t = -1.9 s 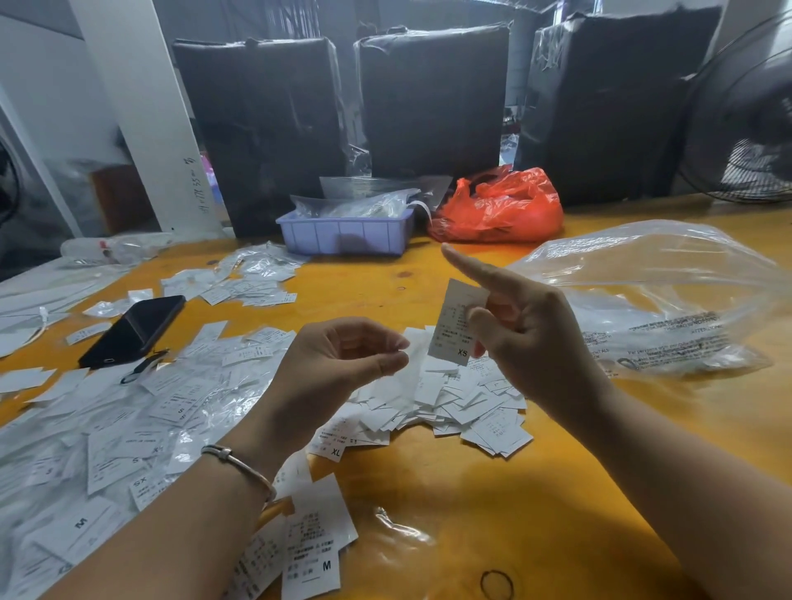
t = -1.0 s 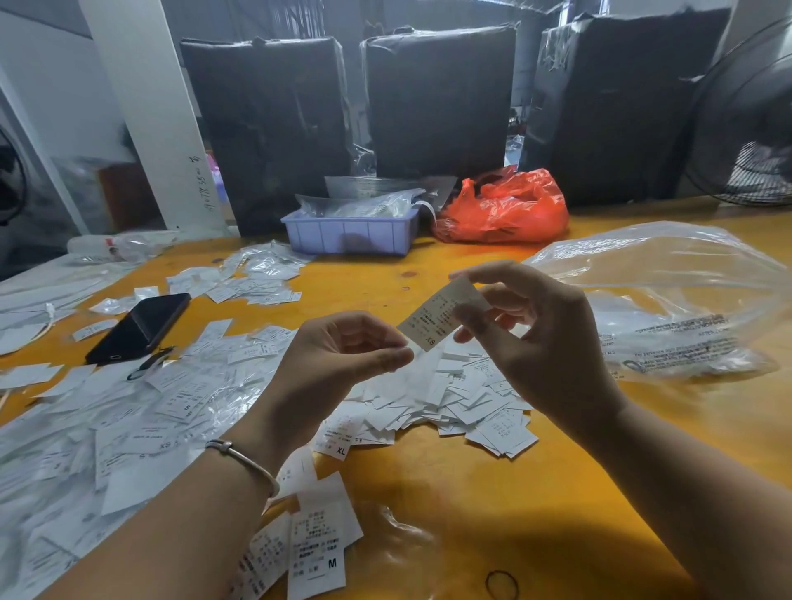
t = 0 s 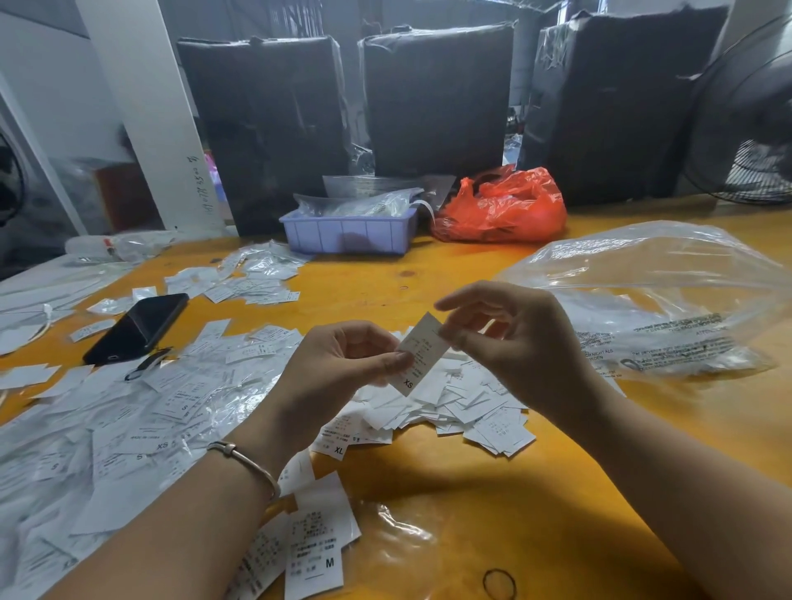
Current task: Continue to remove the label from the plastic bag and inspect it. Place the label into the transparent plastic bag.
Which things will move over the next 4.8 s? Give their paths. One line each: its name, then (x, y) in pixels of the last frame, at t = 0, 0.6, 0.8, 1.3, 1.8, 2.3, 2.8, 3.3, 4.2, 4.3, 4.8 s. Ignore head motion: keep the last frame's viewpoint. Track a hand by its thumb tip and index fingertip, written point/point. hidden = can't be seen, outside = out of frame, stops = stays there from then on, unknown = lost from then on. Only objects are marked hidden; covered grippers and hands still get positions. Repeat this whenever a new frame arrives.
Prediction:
white paper label, size XS: (418, 354) (402, 398) (394, 389) hidden hidden hidden hidden hidden hidden hidden hidden
small clear plastic sleeve: (406, 377) (401, 398) (394, 389) hidden hidden hidden hidden hidden hidden hidden hidden
white paper label, size S: hidden hidden hidden hidden hidden (401, 362) (374, 355) (380, 353) (419, 363) (420, 366) (457, 329)
small clear plastic sleeve: hidden hidden hidden hidden hidden hidden hidden hidden (443, 341) (442, 337) (417, 349)
left hand: (413, 361)/(404, 357) (413, 363)/(409, 338) (403, 355)/(401, 340) (278, 357)/(304, 363) (329, 348)/(347, 351) (398, 344)/(408, 342) (403, 371)/(398, 350) (372, 376)/(400, 350) (415, 372)/(419, 367) (414, 374)/(419, 370) (408, 347)/(417, 357)
right hand: (439, 330)/(435, 308) (417, 361)/(408, 354) (435, 347)/(426, 329) (424, 399)/(424, 359) (425, 390)/(425, 384) (413, 372)/(412, 355) (585, 323)/(593, 318) (584, 291)/(579, 299) (437, 369)/(420, 331) (442, 373)/(425, 323) (470, 315)/(481, 315)

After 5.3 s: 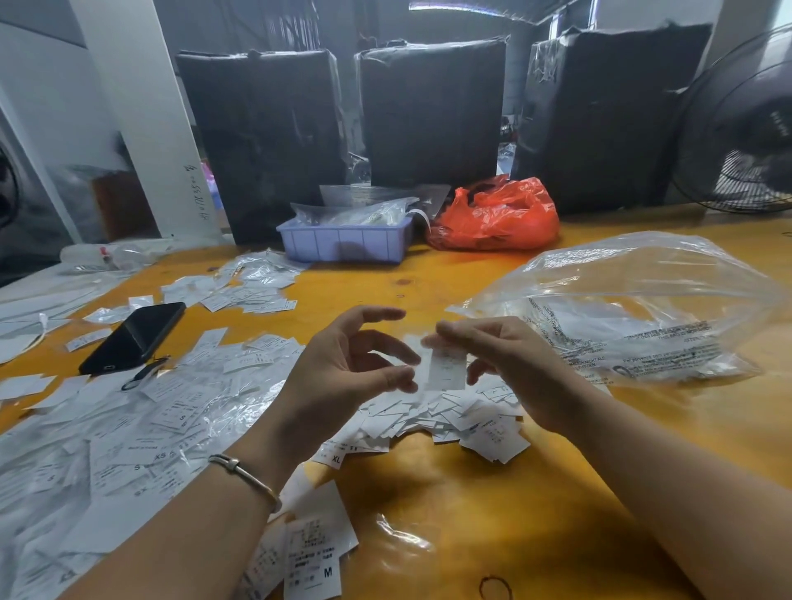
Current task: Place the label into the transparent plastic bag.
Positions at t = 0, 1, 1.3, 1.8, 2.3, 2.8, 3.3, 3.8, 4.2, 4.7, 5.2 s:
white paper label, size S: (448, 365) (452, 378) (458, 381) (455, 373) (459, 368) (450, 311) (448, 334) (437, 358) (419, 365) (408, 388) (401, 397)
small clear plastic sleeve: (422, 359) (419, 359) (420, 359) (413, 359) (422, 386) (423, 382) (421, 393) (414, 404) (408, 399) (405, 393) (401, 397)
left hand: (415, 374)/(407, 314) (416, 372)/(402, 374) (411, 361)/(413, 360) (421, 377)/(406, 388) (415, 388)/(414, 389) (421, 387)/(411, 386) (420, 388)/(413, 387) (415, 388)/(414, 388) (417, 382)/(417, 383) stops
right hand: (434, 335)/(425, 355) (424, 369)/(420, 370) (427, 369)/(429, 376) (431, 359)/(429, 367) (429, 356)/(432, 359) (441, 316)/(461, 232) (444, 334)/(437, 268) (438, 356)/(414, 306) (438, 342)/(430, 331) (429, 359)/(425, 348) (429, 359)/(419, 354)

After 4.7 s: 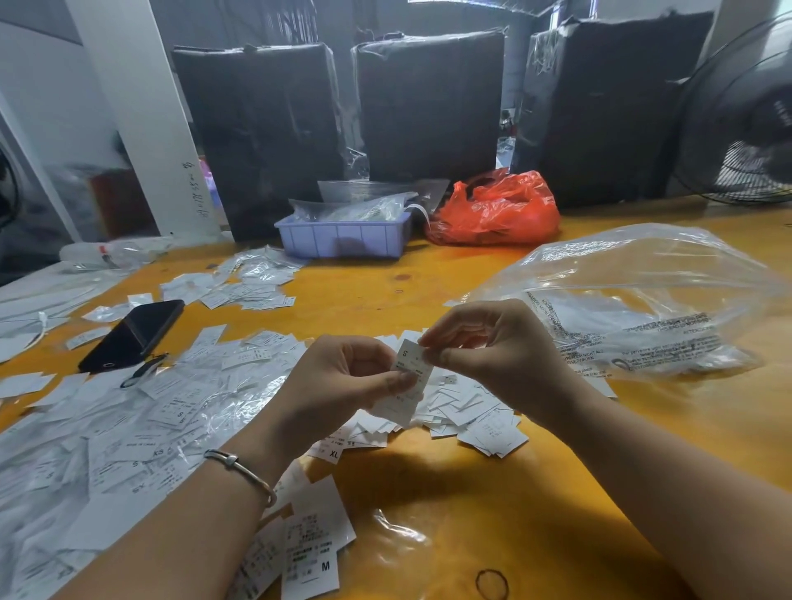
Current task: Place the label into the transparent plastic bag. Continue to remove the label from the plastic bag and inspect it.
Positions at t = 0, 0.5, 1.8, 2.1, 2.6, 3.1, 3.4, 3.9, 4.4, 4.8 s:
white paper label, size M: hidden hidden hidden (389, 398) (353, 349) (389, 359) (414, 389) (408, 377) (415, 371) (421, 395)
small clear plastic sleeve: hidden hidden hidden hidden hidden hidden (447, 346) (427, 354) (419, 343) (424, 350)
left hand: (413, 378)/(413, 376) (410, 374)/(409, 375) (403, 411)/(389, 388) (393, 395)/(385, 394) (365, 351)/(364, 347) (380, 352)/(380, 347) (409, 386)/(407, 377) (397, 370)/(400, 361) (405, 368)/(413, 358) (414, 389)/(417, 377)
right hand: (426, 354)/(422, 342) (425, 353)/(416, 348) (407, 392)/(410, 385) (490, 315)/(482, 320) (590, 331)/(585, 337) (566, 289)/(565, 300) (454, 340)/(440, 347) (429, 358)/(419, 351) (427, 353)/(434, 329) (433, 343)/(439, 327)

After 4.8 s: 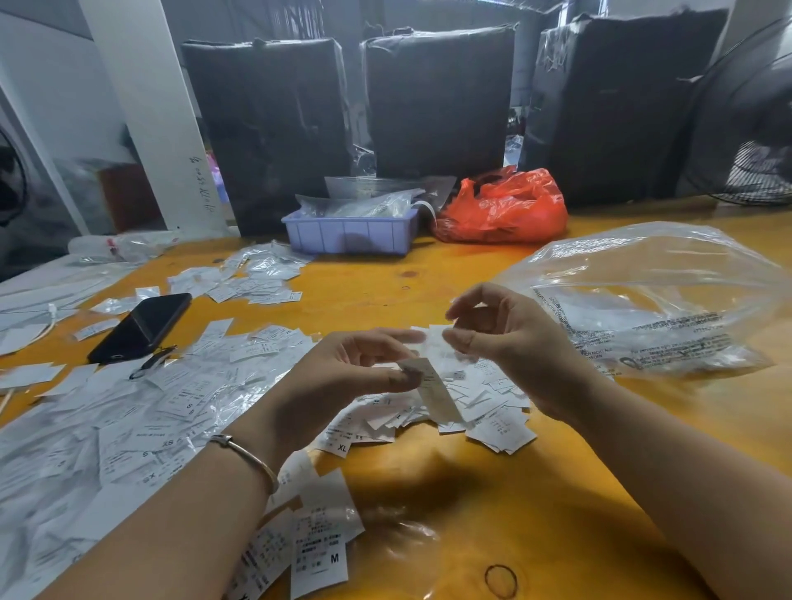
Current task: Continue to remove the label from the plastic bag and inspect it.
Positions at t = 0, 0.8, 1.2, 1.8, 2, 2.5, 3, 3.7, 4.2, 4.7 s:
white paper label, size M: (431, 390) (463, 330) (475, 312) (442, 318) (431, 333) (467, 291) (450, 325) (428, 361) (433, 351) (409, 370)
small clear plastic sleeve: (433, 345) (397, 335) (405, 341) (419, 346) (406, 362) (413, 373) (410, 379) (415, 393) (416, 386) (404, 381)
left hand: (423, 383)/(426, 372) (397, 334)/(389, 295) (405, 354)/(402, 337) (416, 369)/(410, 338) (420, 381)/(412, 360) (413, 367)/(409, 357) (417, 366)/(409, 356) (420, 375)/(413, 374) (423, 366)/(423, 369) (421, 365)/(424, 365)
right hand: (442, 338)/(448, 322) (459, 327)/(475, 327) (473, 311)/(465, 294) (423, 341)/(414, 334) (424, 351)/(426, 350) (459, 299)/(468, 251) (440, 324)/(452, 322) (440, 349)/(442, 346) (451, 323)/(446, 305) (435, 351)/(433, 334)

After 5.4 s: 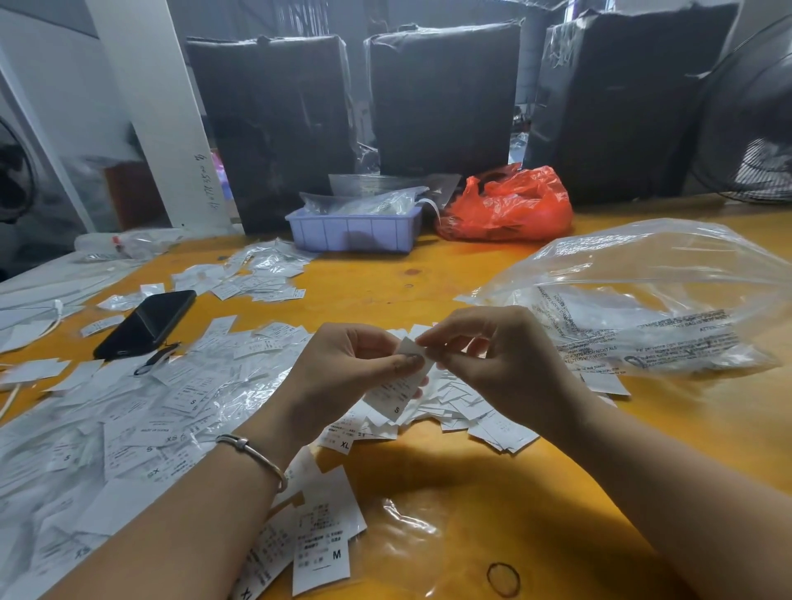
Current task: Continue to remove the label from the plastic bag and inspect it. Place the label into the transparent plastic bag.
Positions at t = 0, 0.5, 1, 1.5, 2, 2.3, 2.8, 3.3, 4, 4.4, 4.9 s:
white paper label, size M: (398, 379) (329, 350) hidden hidden hidden hidden hidden hidden hidden hidden hidden
small clear plastic sleeve: (398, 379) (329, 350) hidden hidden hidden hidden hidden hidden hidden hidden hidden
white printed paper label: hidden hidden hidden (407, 388) (410, 368) (393, 351) (401, 359) (392, 365) (409, 343) (413, 351) (417, 375)
left hand: (420, 358)/(422, 355) (315, 322)/(340, 322) (384, 369)/(389, 356) (419, 377)/(416, 380) (397, 362)/(403, 355) (370, 340)/(400, 339) (394, 360)/(402, 322) (392, 353)/(400, 348) (405, 338)/(412, 334) (411, 346)/(418, 338) (419, 372)/(424, 364)
right hand: (430, 350)/(418, 339) (446, 359)/(435, 327) (413, 402)/(415, 387) (477, 322)/(494, 344) (587, 321)/(596, 323) (601, 316)/(599, 317) (572, 312)/(572, 315) (566, 282)/(554, 290) (452, 336)/(447, 332) (440, 322)/(430, 348) (448, 334)/(455, 340)

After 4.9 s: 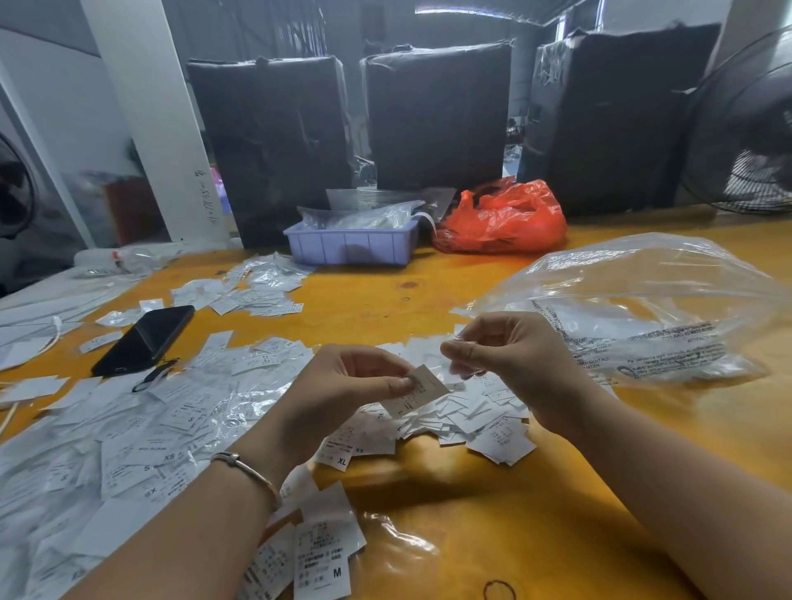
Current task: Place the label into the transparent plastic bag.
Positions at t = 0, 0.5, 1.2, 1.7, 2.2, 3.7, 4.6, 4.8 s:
white printed paper label: (413, 391) (414, 388) (468, 327) (438, 370) (469, 312) (433, 376) (422, 374) (413, 385)
small clear plastic sleeve: (445, 353) (427, 351) (382, 344) (411, 363) (424, 378) (419, 408) (415, 394) (411, 394)
left hand: (414, 387)/(420, 379) (416, 380)/(424, 373) (392, 361)/(381, 306) (429, 397)/(409, 309) (412, 377)/(412, 379) (430, 394)/(422, 396) (421, 384)/(422, 387) (421, 384)/(421, 385)
right hand: (443, 350)/(450, 355) (436, 350)/(431, 321) (484, 316)/(485, 275) (432, 347)/(428, 356) (471, 309)/(466, 269) (442, 362)/(430, 348) (444, 349)/(439, 338) (434, 356)/(429, 346)

